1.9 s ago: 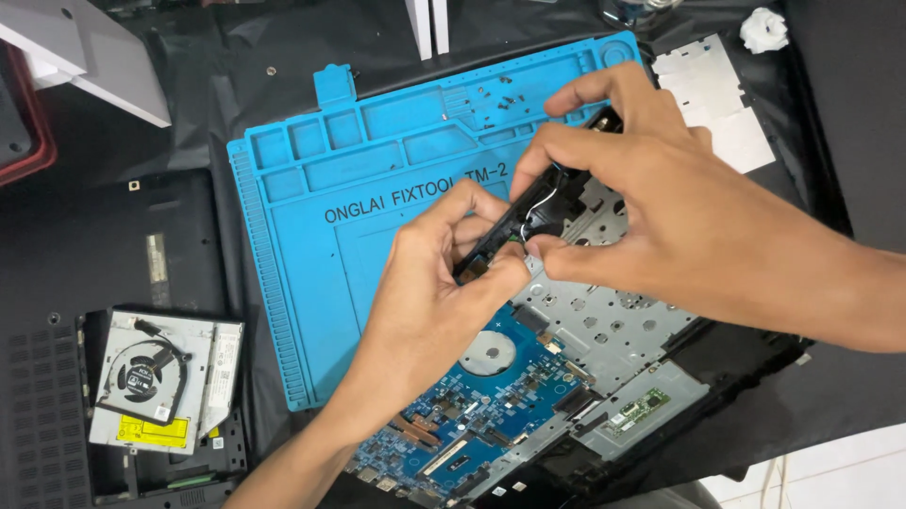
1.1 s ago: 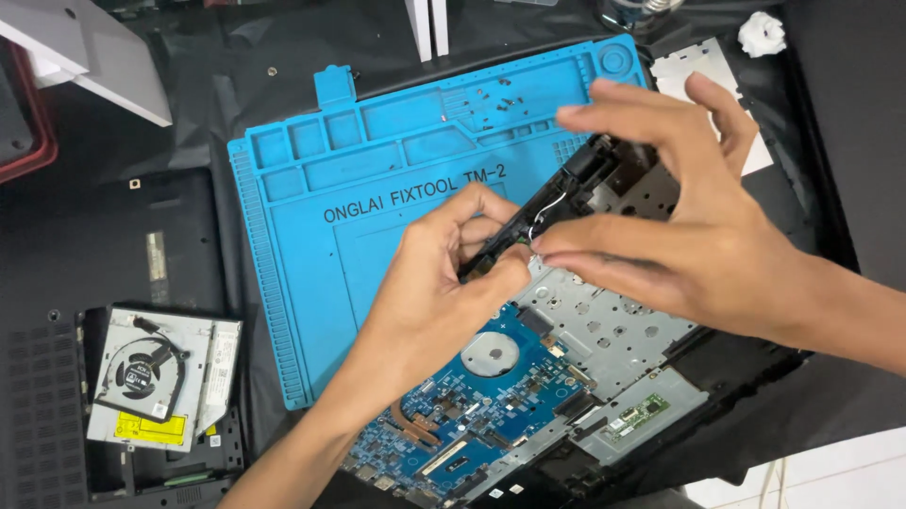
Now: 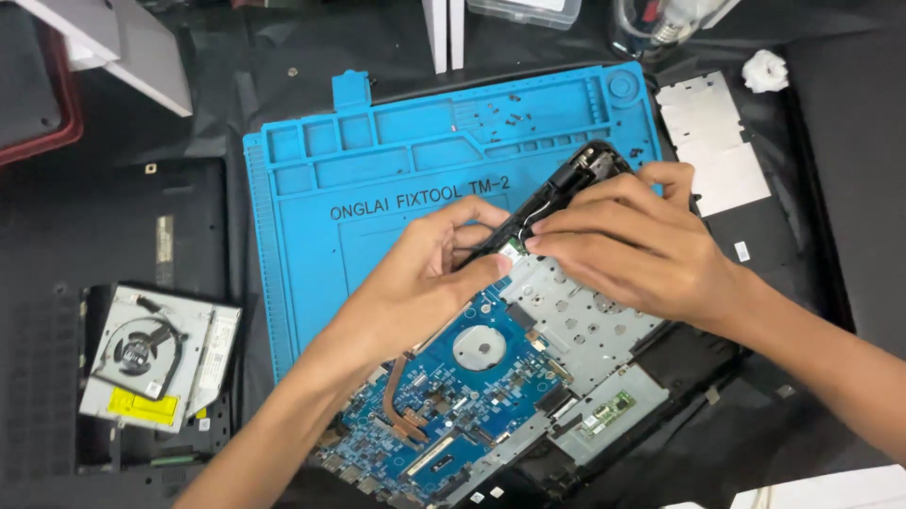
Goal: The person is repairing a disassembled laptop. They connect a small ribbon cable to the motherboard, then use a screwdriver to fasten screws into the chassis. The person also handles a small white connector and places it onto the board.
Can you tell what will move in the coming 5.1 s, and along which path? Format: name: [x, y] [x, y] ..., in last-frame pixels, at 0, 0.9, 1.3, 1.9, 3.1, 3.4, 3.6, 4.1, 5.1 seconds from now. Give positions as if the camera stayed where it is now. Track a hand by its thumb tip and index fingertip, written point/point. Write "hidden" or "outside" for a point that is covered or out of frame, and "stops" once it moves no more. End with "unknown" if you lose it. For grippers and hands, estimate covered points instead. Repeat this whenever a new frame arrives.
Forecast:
left hand: [512, 265]/[521, 236] [520, 285]/[528, 263] [524, 281]/[535, 256] [523, 280]/[527, 255] [519, 278]/[529, 248] [520, 275]/[528, 248] [522, 275]/[530, 248] [522, 278]/[530, 251] [528, 283]/[531, 255]
right hand: [551, 259]/[544, 246] [553, 268]/[553, 254] [551, 262]/[555, 248] [550, 267]/[554, 253] [564, 273]/[547, 266] [561, 277]/[545, 261] [565, 275]/[549, 263] [574, 266]/[549, 262] [594, 282]/[561, 264]

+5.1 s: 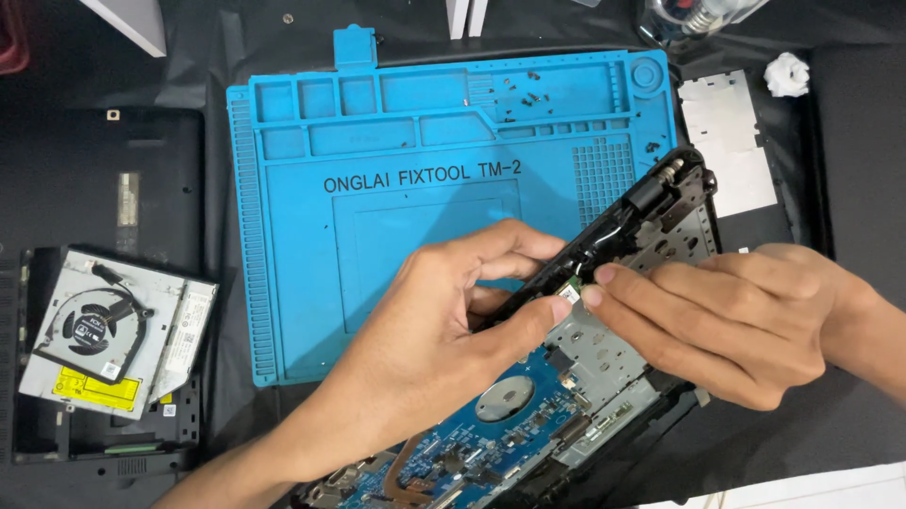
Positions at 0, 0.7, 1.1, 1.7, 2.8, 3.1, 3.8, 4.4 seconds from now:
open laptop chassis with blue motherboard: [546, 370] [545, 372] [546, 375] [545, 374] [539, 373] [546, 368] [535, 362] [517, 367]
black screwdriver with blue cap: [725, 217] [725, 217] [725, 217] [725, 217] [725, 217] [725, 217] [732, 257] [754, 186]
left hand: [569, 311]/[568, 274] [572, 312]/[570, 274] [571, 317]/[569, 280] [568, 314]/[569, 281] [562, 299]/[537, 282] [553, 297]/[534, 279] [521, 262]/[514, 249] [512, 262]/[499, 246]
right hand: [631, 307]/[596, 284] [622, 305]/[597, 290] [629, 303]/[600, 295] [622, 291]/[593, 292] [593, 302]/[572, 291] [611, 303]/[578, 285] [752, 333]/[761, 299] [615, 251]/[633, 237]

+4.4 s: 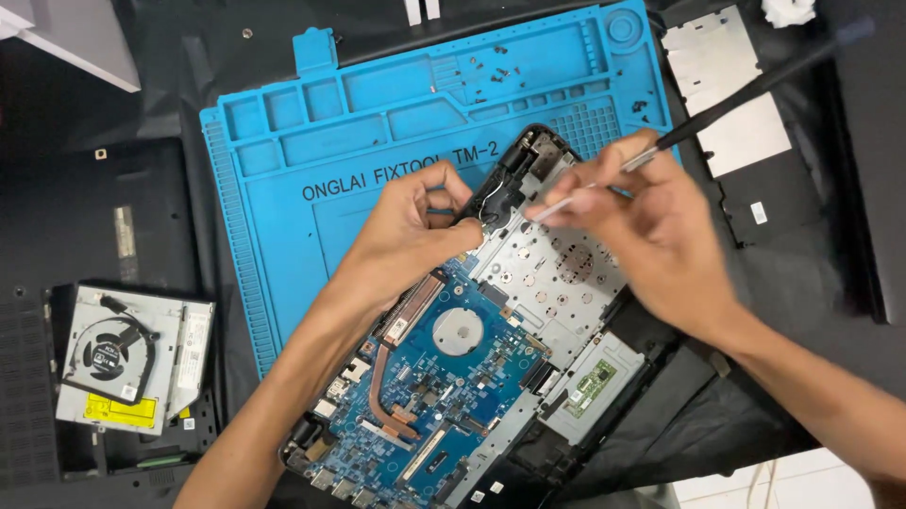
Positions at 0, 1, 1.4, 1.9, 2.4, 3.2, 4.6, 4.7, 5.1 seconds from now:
black screwdriver with blue cap: [701, 122] [683, 201] [684, 200] [681, 217] [679, 182] [669, 189] [678, 199] stops
right hand: [579, 210]/[594, 193] [526, 225]/[555, 208] [525, 225]/[549, 210] [522, 229]/[540, 222] [525, 220]/[546, 209] [518, 225]/[535, 213] [523, 234]/[535, 219] stops

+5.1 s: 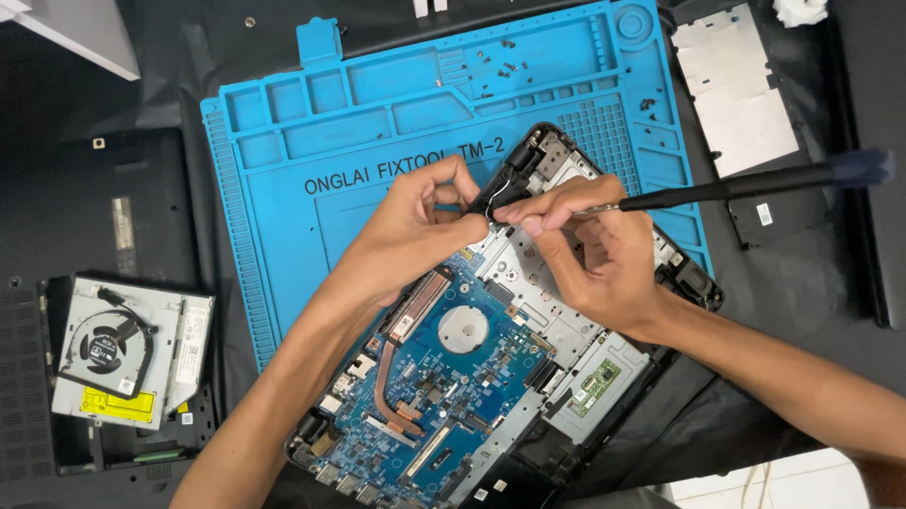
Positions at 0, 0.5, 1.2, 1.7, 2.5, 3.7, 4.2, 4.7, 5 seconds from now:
open laptop chassis with blue motherboard: [501, 335] [501, 336] [502, 337] [504, 334] [504, 334] [528, 327] [529, 300] [518, 260] [500, 245]
black screwdriver with blue cap: [697, 194] [702, 200] [696, 215] [698, 211] [696, 219] [817, 217] [795, 202] [788, 216] [788, 216]
left hand: [488, 227]/[473, 217] [491, 228]/[471, 218] [493, 229]/[468, 215] [488, 227]/[473, 217] [495, 225]/[475, 221] [504, 254]/[506, 193] [543, 224]/[524, 163] [566, 180]/[565, 94] [562, 158]/[537, 104]
right hand: [530, 231]/[543, 219] [532, 233]/[551, 216] [531, 232]/[544, 224] [529, 233]/[542, 222] [532, 229]/[542, 221] [830, 291]/[855, 261] [801, 269]/[846, 242] [726, 345]/[718, 297] [686, 346]/[688, 302]

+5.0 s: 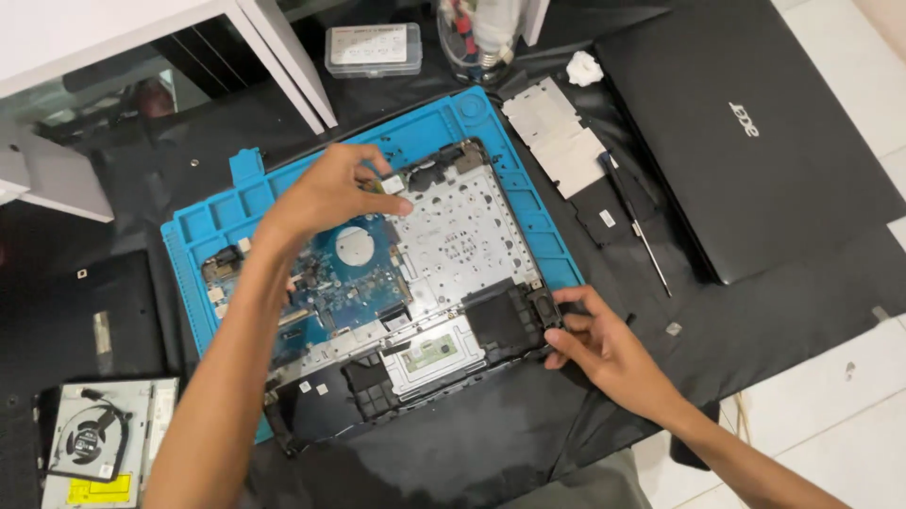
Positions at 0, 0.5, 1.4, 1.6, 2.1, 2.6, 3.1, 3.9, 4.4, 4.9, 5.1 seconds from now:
open laptop chassis with blue motherboard: [389, 290] [386, 301] [361, 316] stops
laptop cooling fan: [86, 441] [86, 441] [86, 441] [86, 441] [71, 419] [154, 374] [301, 224] [273, 238] [346, 270] stops
left hand: [408, 212]/[385, 181] [408, 222]/[382, 178] [181, 261]/[179, 244] [169, 299]/[151, 302] [91, 449]/[0, 425] [141, 422]/[85, 369] [257, 285]/[244, 200] [269, 289]/[214, 199] [334, 308]/[311, 228] [334, 303]/[309, 230] [333, 303]/[307, 236]
right hand: [551, 334]/[549, 300] [545, 339]/[547, 306] [364, 231]/[407, 227] [280, 265]/[302, 253] [226, 326]/[221, 314] [295, 257]/[269, 234] [292, 245]/[262, 189] [307, 202]/[282, 125] [335, 187]/[312, 132] [364, 158]/[344, 100] [394, 141]/[378, 76]

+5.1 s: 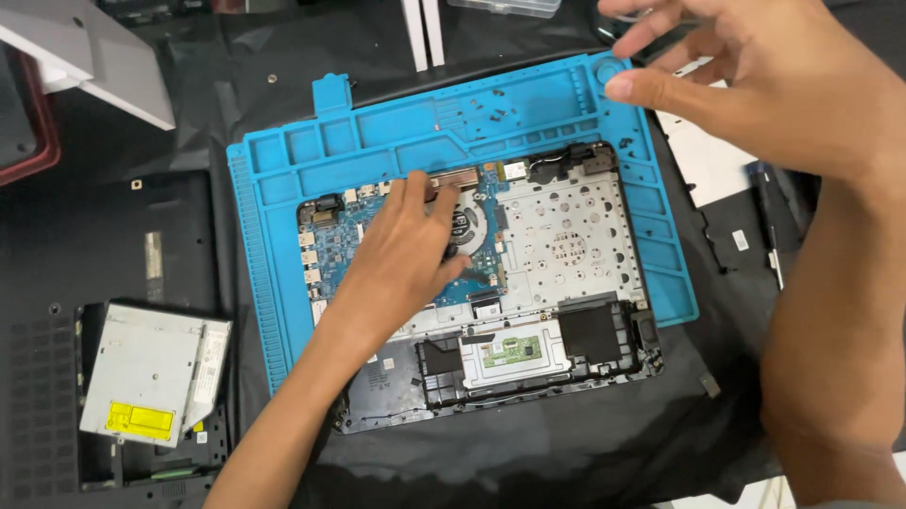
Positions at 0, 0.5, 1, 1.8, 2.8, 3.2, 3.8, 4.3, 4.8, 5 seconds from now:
black screwdriver with blue cap: [770, 240] [770, 240] [772, 242] [646, 9] [637, 11] [632, 15] [641, 24] [630, 21] outside outside
left hand: [462, 263]/[453, 186] [468, 260]/[475, 186] [458, 247]/[469, 188] [472, 252]/[469, 200] [442, 117]/[464, 97] [440, 117]/[463, 106] [455, 123]/[471, 104] [451, 112]/[456, 102] [481, 69]/[483, 77] [481, 64]/[486, 82]
right hand: [621, 92]/[616, 10] [733, 175]/[739, 142] [767, 211]/[790, 170] [638, 16]/[652, 2] [622, 30]/[637, 10] [620, 34]/[633, 9] [623, 46]/[636, 23] [612, 44]/[624, 18] outside outside

